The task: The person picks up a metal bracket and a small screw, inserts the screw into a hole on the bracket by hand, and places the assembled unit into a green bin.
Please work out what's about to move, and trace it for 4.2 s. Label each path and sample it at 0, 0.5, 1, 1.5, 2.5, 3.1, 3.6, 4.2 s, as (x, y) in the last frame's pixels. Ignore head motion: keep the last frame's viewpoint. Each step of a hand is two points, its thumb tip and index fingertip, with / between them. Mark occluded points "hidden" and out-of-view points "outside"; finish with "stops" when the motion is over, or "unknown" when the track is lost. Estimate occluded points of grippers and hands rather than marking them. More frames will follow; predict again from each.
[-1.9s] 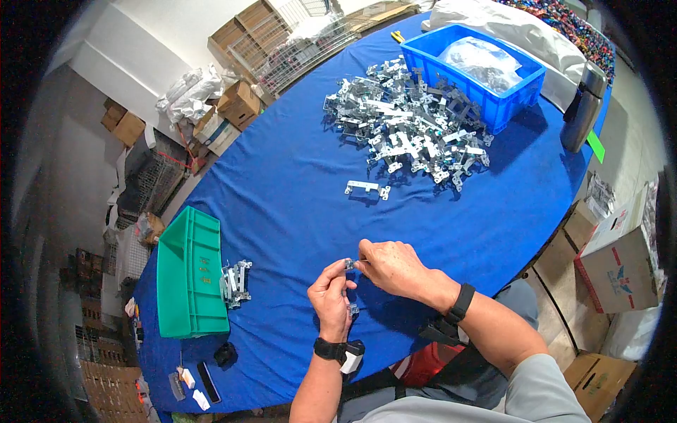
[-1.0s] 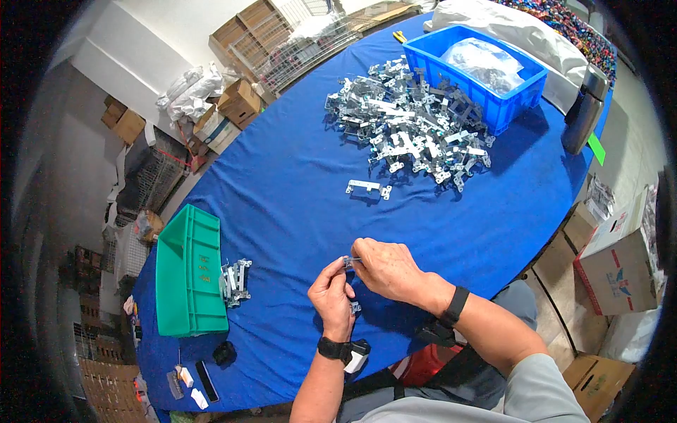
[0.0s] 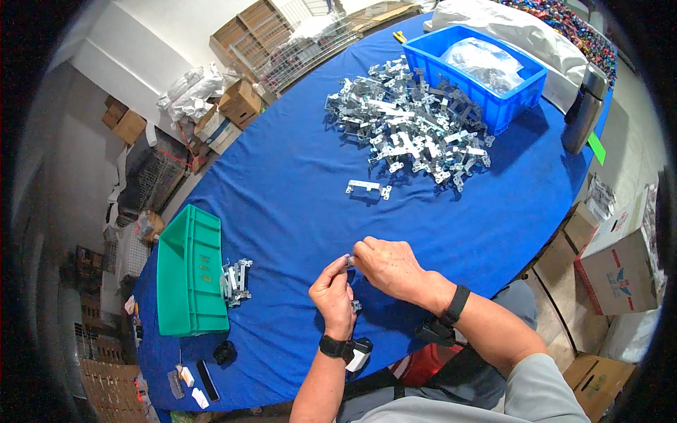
silver metal bracket: (367, 186) (367, 186) (367, 186) (367, 186) (367, 186) (367, 186) (365, 196) (354, 227)
left hand: (342, 270)/(344, 258) (344, 269)/(346, 258) (344, 269)/(347, 258) (345, 270)/(347, 258) (344, 271)/(347, 258) (344, 271)/(345, 256) (350, 269)/(354, 255) (254, 269)/(255, 261)
right hand: (357, 261)/(364, 256) (355, 260)/(368, 258) (354, 259)/(371, 257) (355, 258)/(369, 257) (354, 259)/(368, 256) (366, 235)/(375, 231) (369, 208)/(375, 204) (361, 239)/(368, 236)

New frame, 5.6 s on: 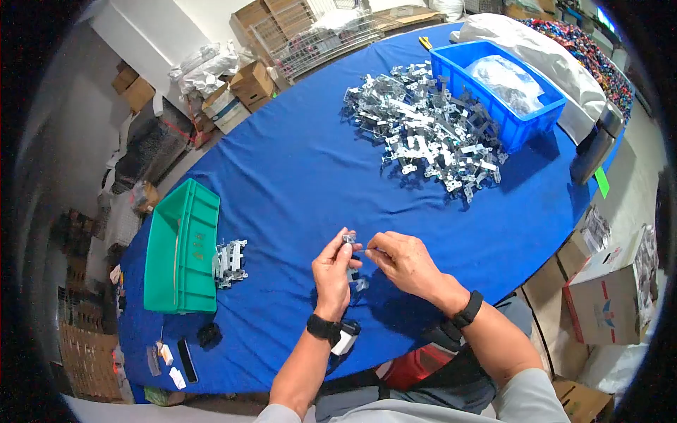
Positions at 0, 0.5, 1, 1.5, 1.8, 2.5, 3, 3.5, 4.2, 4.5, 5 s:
left hand: (349, 245)/(348, 230) (352, 253)/(355, 242) stops

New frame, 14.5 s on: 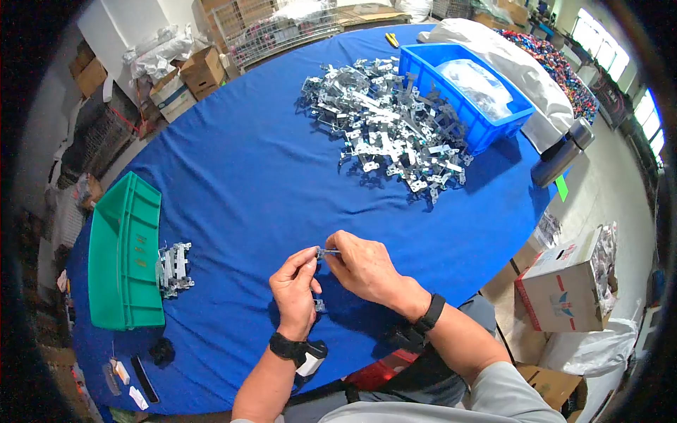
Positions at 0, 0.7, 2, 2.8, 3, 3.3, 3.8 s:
silver metal bracket: (317, 280) (317, 281) (317, 280) (317, 280) (317, 284) (312, 255) (306, 266)
thin metal pick tool: (331, 252) (331, 251) (331, 250) (330, 247) (326, 252) (344, 230) hidden
left hand: (313, 260)/(315, 250) (313, 260)/(314, 249) (312, 260)/(314, 250) (313, 260)/(309, 243) (315, 259)/(302, 235) (268, 253)/(293, 232) (290, 254)/(287, 235)
right hand: (327, 255)/(335, 248) (326, 253)/(335, 249) (326, 253)/(337, 250) (329, 251)/(331, 242) (327, 257)/(327, 248) (339, 235)/(343, 231) (329, 264)/(337, 263)

